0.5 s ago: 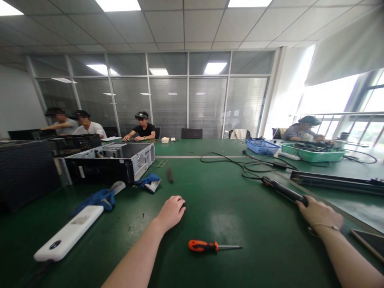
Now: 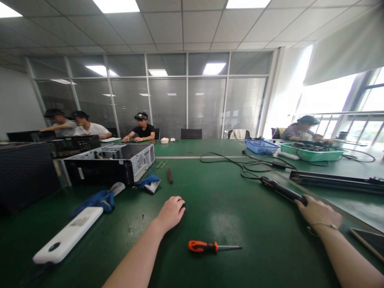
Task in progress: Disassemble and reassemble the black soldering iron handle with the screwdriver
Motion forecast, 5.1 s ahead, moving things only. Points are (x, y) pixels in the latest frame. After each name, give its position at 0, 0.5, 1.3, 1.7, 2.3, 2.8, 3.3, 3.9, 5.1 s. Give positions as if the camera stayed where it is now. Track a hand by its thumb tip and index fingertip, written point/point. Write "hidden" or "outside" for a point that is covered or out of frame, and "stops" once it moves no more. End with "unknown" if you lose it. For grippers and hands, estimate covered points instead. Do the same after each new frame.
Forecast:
black corded soldering iron body: (295, 198) (294, 197) (294, 198) (294, 198) (291, 197) (290, 195) (289, 195) (289, 194) (285, 195)
black handle cover shell: (286, 193) (286, 193) (285, 193) (285, 193) (282, 192) (282, 190) (280, 190) (281, 190) (276, 189)
right hand: (296, 198)/(302, 198) (296, 198)/(302, 198) (296, 198)/(302, 197) (295, 197)/(300, 198) (293, 197)/(296, 197) (292, 196)/(296, 201) (283, 192)/(284, 188) (291, 196)/(295, 196) (284, 199)/(285, 195)

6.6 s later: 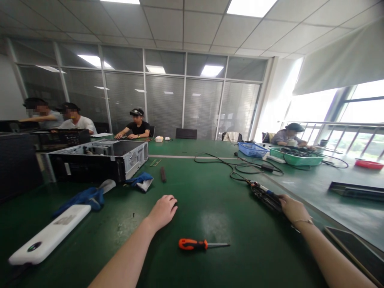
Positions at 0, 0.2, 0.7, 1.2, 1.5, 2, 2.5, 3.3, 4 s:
black corded soldering iron body: (277, 198) (277, 200) (273, 197) (274, 197) (274, 197) (273, 195) (269, 195) (277, 197) (277, 197)
black handle cover shell: (272, 202) (272, 201) (264, 200) (260, 203) (260, 203) (260, 203) (260, 203) (258, 200) (264, 199)
right hand: (280, 198)/(278, 198) (276, 196)/(278, 198) (268, 204)/(260, 194) (267, 196)/(262, 195) (262, 195)/(255, 196) (265, 188)/(262, 187) (260, 182)/(259, 183) (253, 202)/(252, 203) (258, 206)/(251, 203)

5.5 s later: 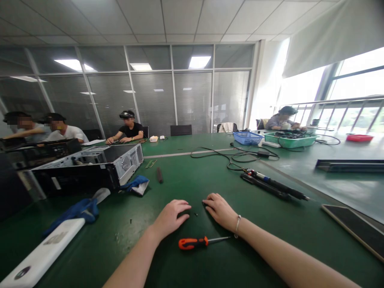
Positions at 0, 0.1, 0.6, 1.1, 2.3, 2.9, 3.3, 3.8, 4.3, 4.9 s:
black handle cover shell: (265, 186) (265, 186) (265, 186) (265, 186) (265, 186) (262, 188) (263, 188) (261, 187) (225, 188) (190, 208)
left hand: (187, 215)/(192, 209) (191, 218)/(197, 211) (192, 215)/(197, 217) (187, 212)/(190, 213) (191, 213)/(194, 212) (195, 216)/(201, 216) (192, 214)/(200, 212) (194, 215)/(197, 218) (195, 219)/(199, 221) (196, 221)/(200, 221)
right hand: (207, 206)/(202, 202) (206, 209)/(200, 205) (204, 215)/(193, 210) (200, 209)/(192, 202) (199, 215)/(195, 219) (252, 187)/(254, 186) (252, 188)/(256, 187) (253, 187)/(258, 186) (234, 195)/(223, 185) (209, 210)/(197, 201)

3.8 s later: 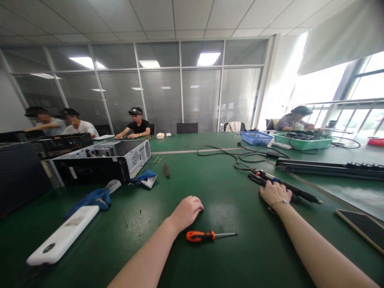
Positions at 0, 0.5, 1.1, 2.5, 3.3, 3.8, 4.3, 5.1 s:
black corded soldering iron body: (284, 185) (284, 185) (284, 185) (284, 185) (273, 184) (227, 181) (207, 189) (206, 189)
black handle cover shell: (271, 186) (233, 186) (199, 202) (201, 199) (198, 200) (200, 200) (203, 203) (197, 203)
left hand: (201, 209)/(205, 212) (202, 213)/(206, 215) (203, 215)/(208, 216) (200, 212)/(206, 212) (199, 214)/(204, 214) (195, 206)/(197, 195) (199, 214)/(200, 202) (190, 214)/(193, 200)
right hand: (262, 187)/(267, 186) (242, 193)/(231, 182) (216, 206)/(205, 196) (218, 200)/(212, 196) (272, 184)/(276, 183) (234, 185)/(233, 179) (215, 190)/(210, 185) (213, 208)/(207, 201)

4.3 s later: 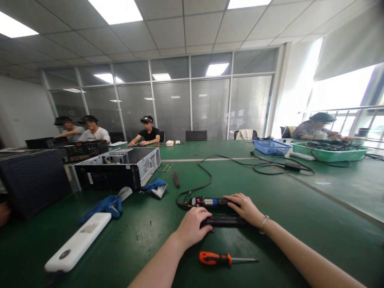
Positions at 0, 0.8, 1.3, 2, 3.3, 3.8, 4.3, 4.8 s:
black corded soldering iron body: (220, 202) (220, 203) (216, 203) (215, 199) (213, 202) (216, 208) (219, 211) (219, 211)
black handle cover shell: (218, 220) (212, 219) (212, 206) (211, 201) (210, 204) (212, 210) stops
left hand: (213, 230)/(214, 216) (203, 229)/(206, 214) (202, 213)/(206, 200) (198, 206)/(201, 195) (199, 210)/(200, 195) (204, 219)/(205, 201) stops
right hand: (229, 204)/(224, 197) (228, 225)/(221, 216) (230, 209)/(222, 198) (226, 206)/(220, 196) (227, 207)/(217, 197) (230, 215)/(221, 203) stops

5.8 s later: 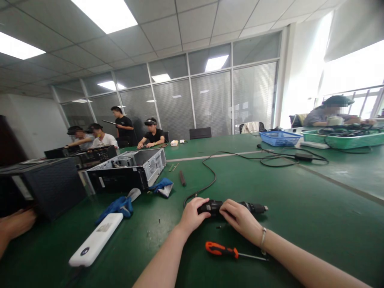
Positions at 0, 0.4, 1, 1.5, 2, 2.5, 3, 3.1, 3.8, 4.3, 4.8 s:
left hand: (209, 214)/(210, 200) (210, 215)/(210, 199) (213, 220)/(209, 202) (212, 220)/(210, 201) (213, 221)/(210, 202) (210, 217)/(210, 200) stops
right hand: (222, 212)/(220, 215) (228, 193)/(228, 197) (225, 195)/(226, 199) (214, 200)/(213, 203) (215, 200)/(214, 200) (216, 199)/(213, 200) (215, 201)/(210, 202) (214, 202)/(210, 203) (213, 204)/(208, 205) (215, 203)/(210, 202) (224, 227)/(222, 229)

